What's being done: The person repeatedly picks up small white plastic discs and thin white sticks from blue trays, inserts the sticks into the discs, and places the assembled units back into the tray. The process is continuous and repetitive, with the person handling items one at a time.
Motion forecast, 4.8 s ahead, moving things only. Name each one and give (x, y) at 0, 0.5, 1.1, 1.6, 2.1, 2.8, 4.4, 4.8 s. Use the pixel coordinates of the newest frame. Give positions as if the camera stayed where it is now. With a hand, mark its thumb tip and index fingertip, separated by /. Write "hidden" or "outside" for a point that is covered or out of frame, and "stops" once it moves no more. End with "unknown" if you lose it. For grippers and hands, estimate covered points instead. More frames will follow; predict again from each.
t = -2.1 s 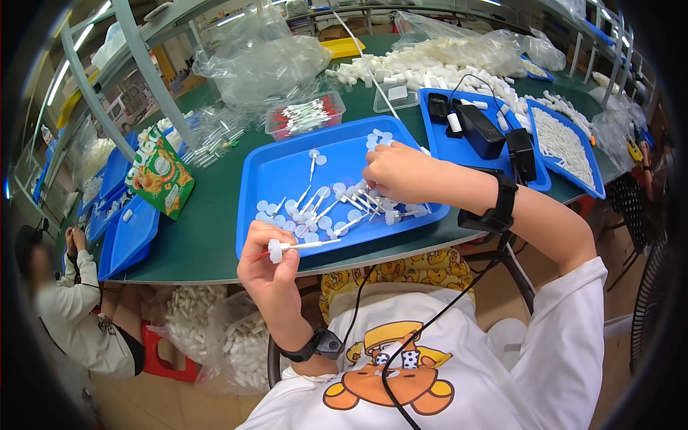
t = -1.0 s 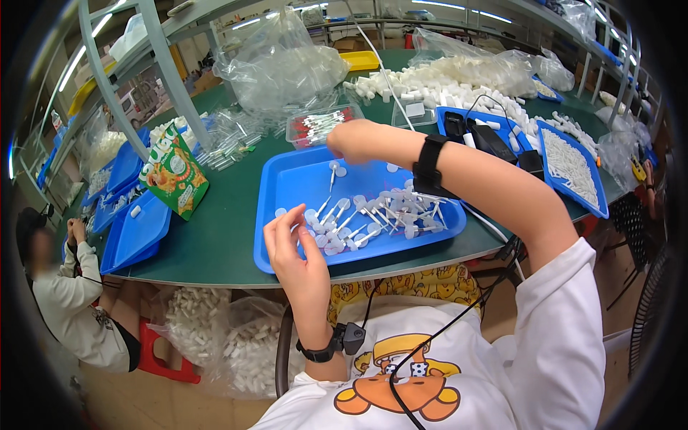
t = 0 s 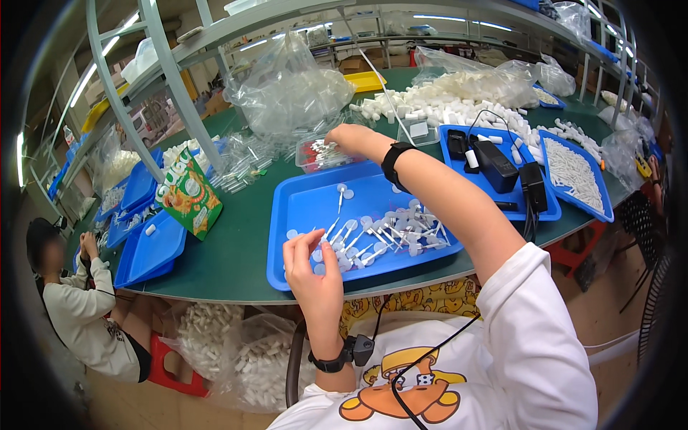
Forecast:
thin white stick with red wires: hidden hidden hidden hidden hidden (344, 212) (431, 244) (443, 245)
small white plastic disc: (348, 193) (348, 193) (348, 193) (352, 198) (355, 202) hidden (393, 274) hidden
left hand: (324, 245)/(320, 233) (326, 245)/(321, 234) (323, 246)/(320, 235) (329, 244)/(324, 233) (340, 244)/(330, 230) (338, 240)/(323, 217) (391, 276)/(396, 259) (421, 279)/(438, 285)
right hand: (337, 149)/(328, 144) (342, 146)/(338, 145) (334, 187)/(335, 186) (345, 190)/(346, 187) (352, 201)/(354, 201) (358, 219)/(355, 219) (435, 244)/(422, 235) (447, 251)/(439, 240)

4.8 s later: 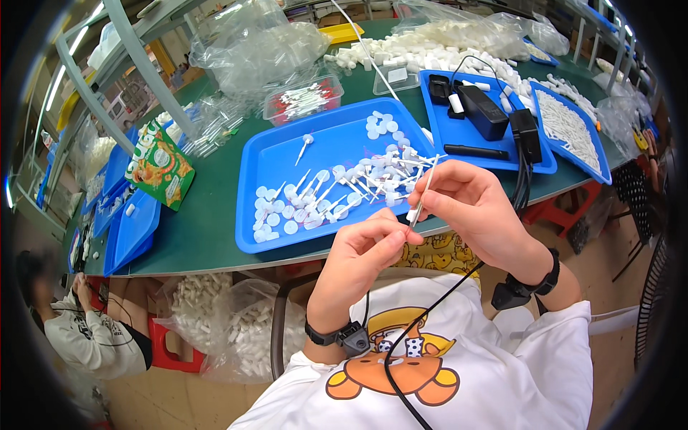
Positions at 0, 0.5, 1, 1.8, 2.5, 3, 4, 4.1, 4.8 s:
thin white stick with red wires: (423, 195) (437, 191) (436, 188) (441, 190) (478, 186) (473, 194) (505, 243) (502, 251) (490, 270)
small white plastic disc: hidden hidden hidden hidden hidden hidden (408, 246) (412, 256) (417, 260)
left hand: (399, 234)/(419, 241) (417, 242)/(435, 247) (414, 236)/(435, 250) (419, 245)/(441, 256) (421, 244)/(441, 253) (424, 246)/(429, 239) (413, 260)/(404, 218) (418, 276)/(405, 238) (424, 281)/(411, 247)
right hand: (427, 201)/(417, 188) (439, 200)/(428, 187) (440, 193)/(431, 181) (453, 195)/(429, 190) (471, 202)/(453, 195) (464, 215)/(452, 206) (471, 262)/(472, 235) (468, 268)/(470, 245) (455, 285)/(455, 262)

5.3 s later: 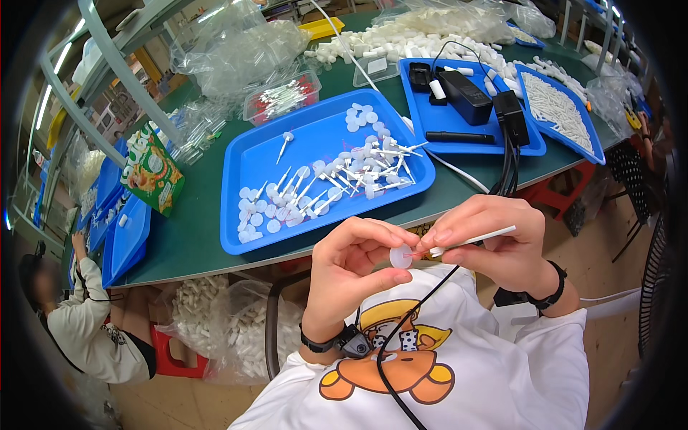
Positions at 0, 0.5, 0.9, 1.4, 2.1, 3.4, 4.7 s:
thin white stick with red wires: (472, 240) (467, 245) (450, 251) (430, 254) (425, 242) (413, 218) (409, 237)
small white plastic disc: (401, 257) (404, 259) (405, 259) (408, 262) (405, 251) (380, 236) (368, 248)
left hand: (409, 281)/(396, 243) (410, 285)/(400, 244) (412, 282)/(402, 242) (411, 279)/(406, 244) (412, 261)/(400, 237) (389, 247)/(376, 223) (386, 256)/(378, 238)
right hand: (438, 263)/(437, 240) (438, 266)/(433, 245) (428, 266)/(422, 249) (435, 264)/(435, 247) (428, 249)/(426, 235) (437, 235)/(432, 195) (553, 101)/(555, 100)

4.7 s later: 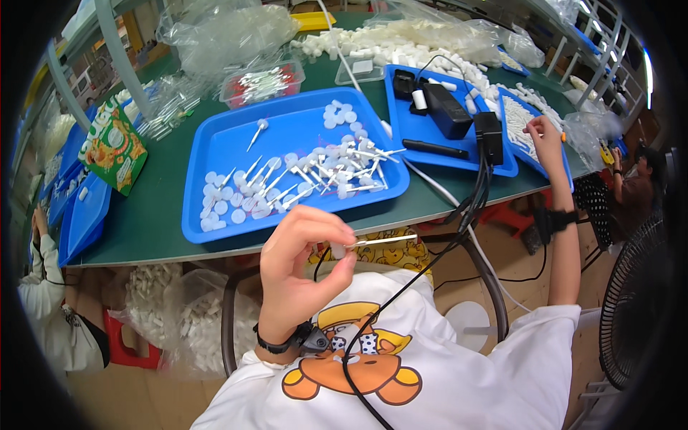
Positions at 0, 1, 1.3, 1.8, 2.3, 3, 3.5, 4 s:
thin white stick with red wires: (380, 241) (399, 269) (399, 270) (409, 279) (412, 286) (421, 303) (418, 307) (416, 307)
small white plastic disc: (338, 249) (353, 273) (356, 275) (383, 283) (387, 289) hidden hidden hidden
short white plastic sleeve: hidden (440, 267) (436, 266) (423, 279) (431, 288) (439, 303) (427, 309) (423, 309)
left hand: (354, 258)/(349, 239) (368, 278)/(360, 255) (371, 278)/(364, 256) (395, 285)/(393, 265) (397, 291)/(401, 274) (405, 307)/(411, 297) (409, 315)/(411, 301) (408, 317)/(408, 303)
right hand: (528, 125)/(530, 124) (447, 267)/(453, 260) (445, 269)/(449, 261) (421, 283)/(428, 271) (422, 290)/(427, 282) (423, 308)/(428, 296) (421, 313)/(429, 300) (419, 310)/(428, 304)

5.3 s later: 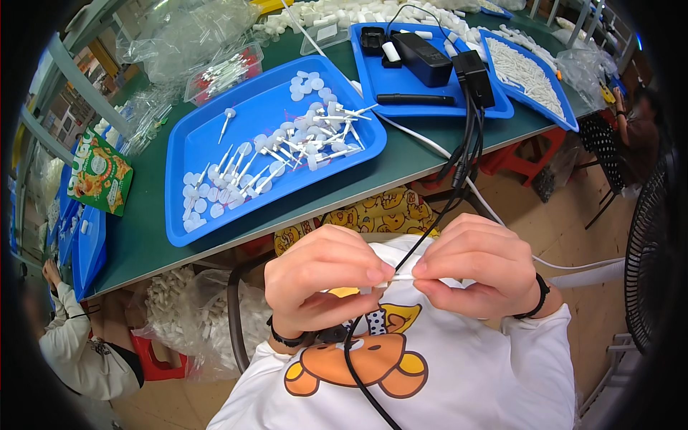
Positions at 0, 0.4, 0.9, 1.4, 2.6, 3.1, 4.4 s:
thin white stick with red wires: (403, 277) (408, 272) (415, 273) (416, 274) (406, 259) (409, 254) (411, 259)
small white plastic disc: hidden (377, 274) (398, 275) (401, 275) (376, 255) (377, 253) (382, 261)
short white plastic sleeve: (411, 277) (421, 270) hidden hidden (417, 261) (420, 255) (425, 258)
left hand: (386, 287)/(380, 269) (380, 294)/(353, 254) (389, 286)/(385, 259) (389, 283)/(394, 263) (373, 272)/(339, 219) (375, 271)/(343, 225) (386, 283)/(349, 226)
right hand: (417, 283)/(421, 270) (427, 273)/(432, 258) (409, 282)/(413, 257) (421, 279)/(414, 264) (423, 272)/(423, 262) (423, 265)/(425, 253) (418, 262)/(429, 252)

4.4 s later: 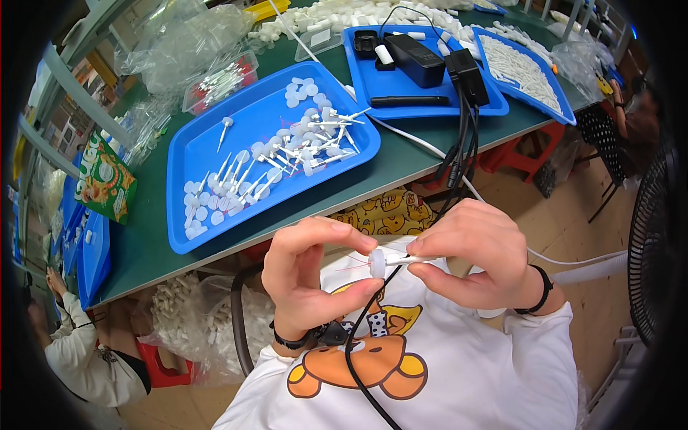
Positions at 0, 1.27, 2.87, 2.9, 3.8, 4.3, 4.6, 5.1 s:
thin white stick with red wires: (405, 260) (402, 260) (397, 253) (398, 254) (407, 254) (399, 256) (405, 270) (405, 275)
small white plastic disc: (376, 263) (375, 264) (367, 256) (370, 257) (386, 257) (367, 260) (377, 272) (379, 278)
short white plastic sleeve: (419, 259) (408, 261) (411, 254) (412, 254) (415, 254) (417, 255) (422, 269) (419, 273)
left hand: (382, 285)/(342, 230) (383, 286)/(348, 223) (374, 273)/(329, 215) (375, 274)/(333, 215) (391, 276)/(356, 216) (377, 279)/(326, 224) (384, 292)/(334, 243) (378, 293)/(348, 257)
right hand: (413, 264)/(423, 253) (417, 262)/(422, 253) (412, 259)/(413, 240) (412, 260)/(412, 241) (410, 258)/(417, 249) (416, 264)/(423, 243) (419, 270)/(424, 256) (423, 276)/(424, 262)

